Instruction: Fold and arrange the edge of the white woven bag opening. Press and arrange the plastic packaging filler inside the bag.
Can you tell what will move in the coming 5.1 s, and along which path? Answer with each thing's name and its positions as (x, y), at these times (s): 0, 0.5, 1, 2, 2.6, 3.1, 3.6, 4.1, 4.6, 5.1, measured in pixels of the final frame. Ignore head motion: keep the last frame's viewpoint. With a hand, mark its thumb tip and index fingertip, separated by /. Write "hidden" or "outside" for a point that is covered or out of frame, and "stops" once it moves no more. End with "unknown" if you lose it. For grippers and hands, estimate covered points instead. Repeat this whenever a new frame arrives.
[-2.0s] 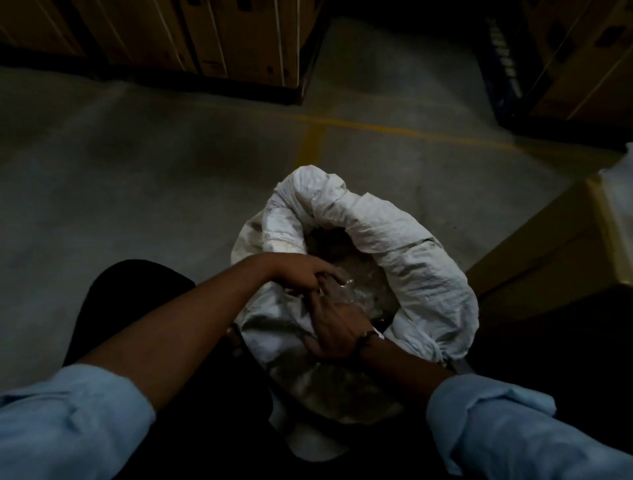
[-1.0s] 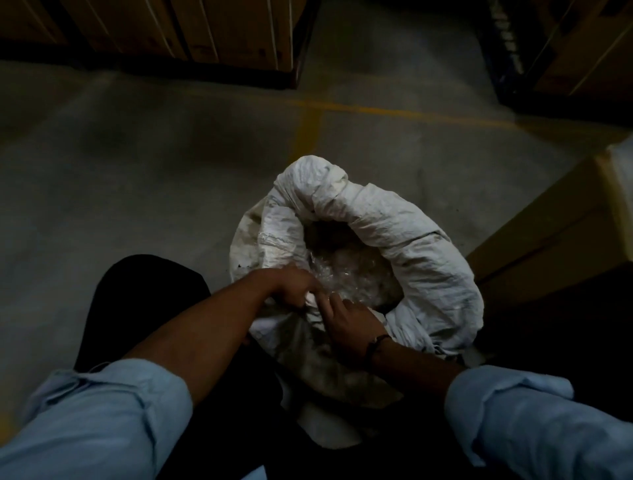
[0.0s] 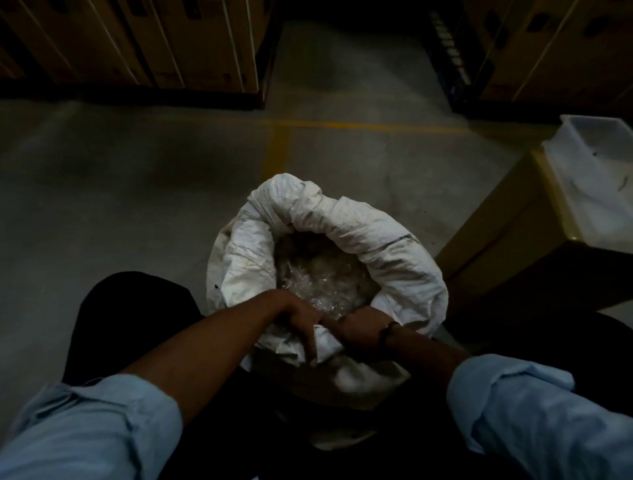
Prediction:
white woven bag: (328, 292) (332, 294) (337, 297) (339, 304) (329, 306) (326, 302) (328, 290) (325, 300) (335, 287) (336, 292)

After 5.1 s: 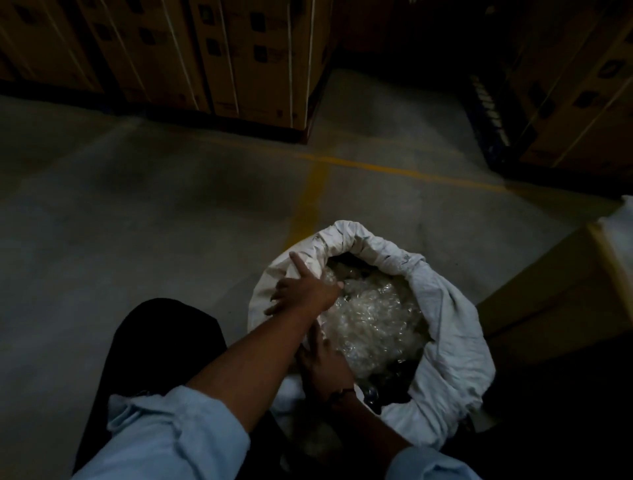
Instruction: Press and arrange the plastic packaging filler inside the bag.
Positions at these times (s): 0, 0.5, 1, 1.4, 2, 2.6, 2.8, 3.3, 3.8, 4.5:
white woven bag: (374, 341) (370, 347) (370, 347) (370, 355) (370, 348) (368, 338) (369, 335) (370, 339) (370, 339) (369, 334)
clear plastic packaging filler: (372, 322) (372, 322) (372, 322) (372, 322) (371, 323) (358, 319) (363, 316) (370, 315) (371, 321) (364, 318)
left hand: (342, 283)/(291, 251) (288, 267)/(286, 280) (386, 375)/(392, 357) (351, 360)/(319, 355) (343, 307)/(331, 302) (348, 285)/(349, 252) (354, 279)/(354, 246) (339, 325)/(345, 328) (337, 354)/(338, 356) (372, 290)/(366, 246)
right hand: (302, 361)/(299, 344) (303, 385)/(317, 327) (444, 426)/(393, 370) (456, 371)/(451, 348) (412, 328)/(418, 296) (386, 343)/(391, 270) (395, 322)/(410, 262) (402, 375)/(389, 297) (402, 368)/(404, 288) (372, 302)/(389, 261)

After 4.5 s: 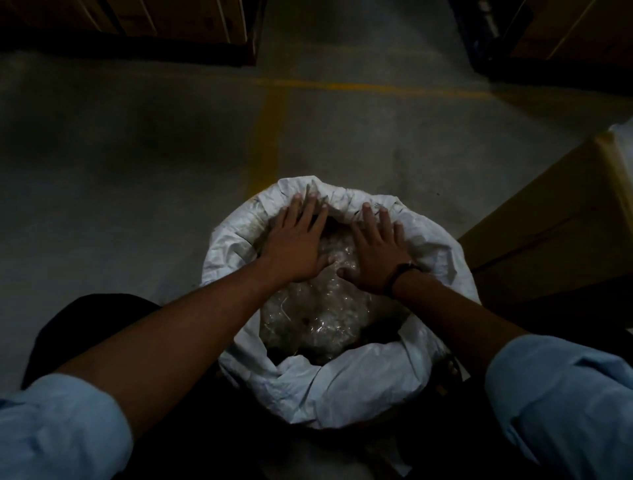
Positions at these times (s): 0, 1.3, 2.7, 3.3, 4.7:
white woven bag: (338, 302) (338, 309) (354, 302) (348, 318) (348, 344)
clear plastic packaging filler: (324, 297) (342, 296) stops
left hand: (336, 255)/(324, 201) (385, 231)/(393, 184) (425, 202)/(440, 181) (444, 406)/(415, 364) (291, 420)/(291, 394)
right hand: (337, 268)/(354, 215) (373, 243)/(394, 193) (467, 299)/(469, 299) (454, 396)/(396, 306) (299, 464)/(292, 355)

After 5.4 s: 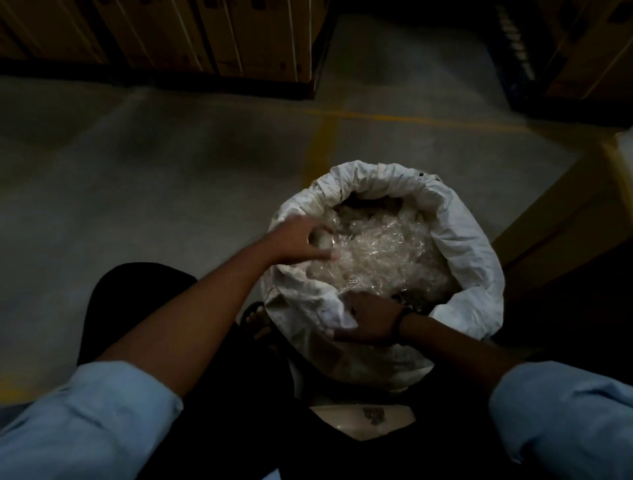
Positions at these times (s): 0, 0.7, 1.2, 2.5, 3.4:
left hand: (333, 259)/(332, 232) (316, 222)/(288, 180) (340, 200)/(321, 172) (369, 281)/(350, 289) (328, 278)/(306, 275)
right hand: (326, 332)/(338, 301) (297, 293)/(307, 290) (385, 188)/(392, 160) (386, 306)/(393, 283) (405, 310)/(426, 310)

